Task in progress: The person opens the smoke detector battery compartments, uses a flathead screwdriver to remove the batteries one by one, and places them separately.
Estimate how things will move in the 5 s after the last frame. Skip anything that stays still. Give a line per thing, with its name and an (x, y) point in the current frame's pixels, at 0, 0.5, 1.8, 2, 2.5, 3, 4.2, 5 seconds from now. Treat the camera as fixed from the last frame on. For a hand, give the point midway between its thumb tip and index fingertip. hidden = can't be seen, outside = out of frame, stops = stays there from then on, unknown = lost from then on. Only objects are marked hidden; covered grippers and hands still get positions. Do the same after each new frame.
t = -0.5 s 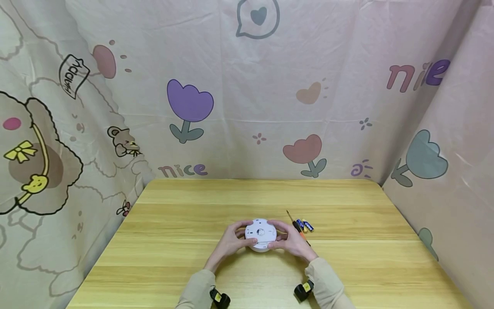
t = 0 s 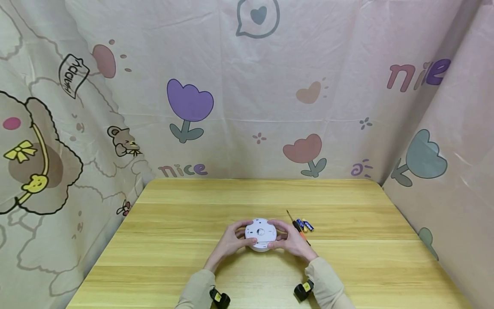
right hand: (264, 236) (264, 237) (264, 236) (264, 236) (264, 235) (266, 232) (266, 232) (270, 227)

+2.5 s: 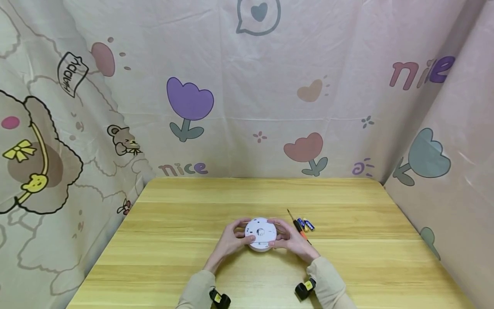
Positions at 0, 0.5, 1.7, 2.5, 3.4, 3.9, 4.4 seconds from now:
right hand: (264, 235) (266, 232) (267, 231) (271, 227) (270, 233) (268, 237) (265, 238)

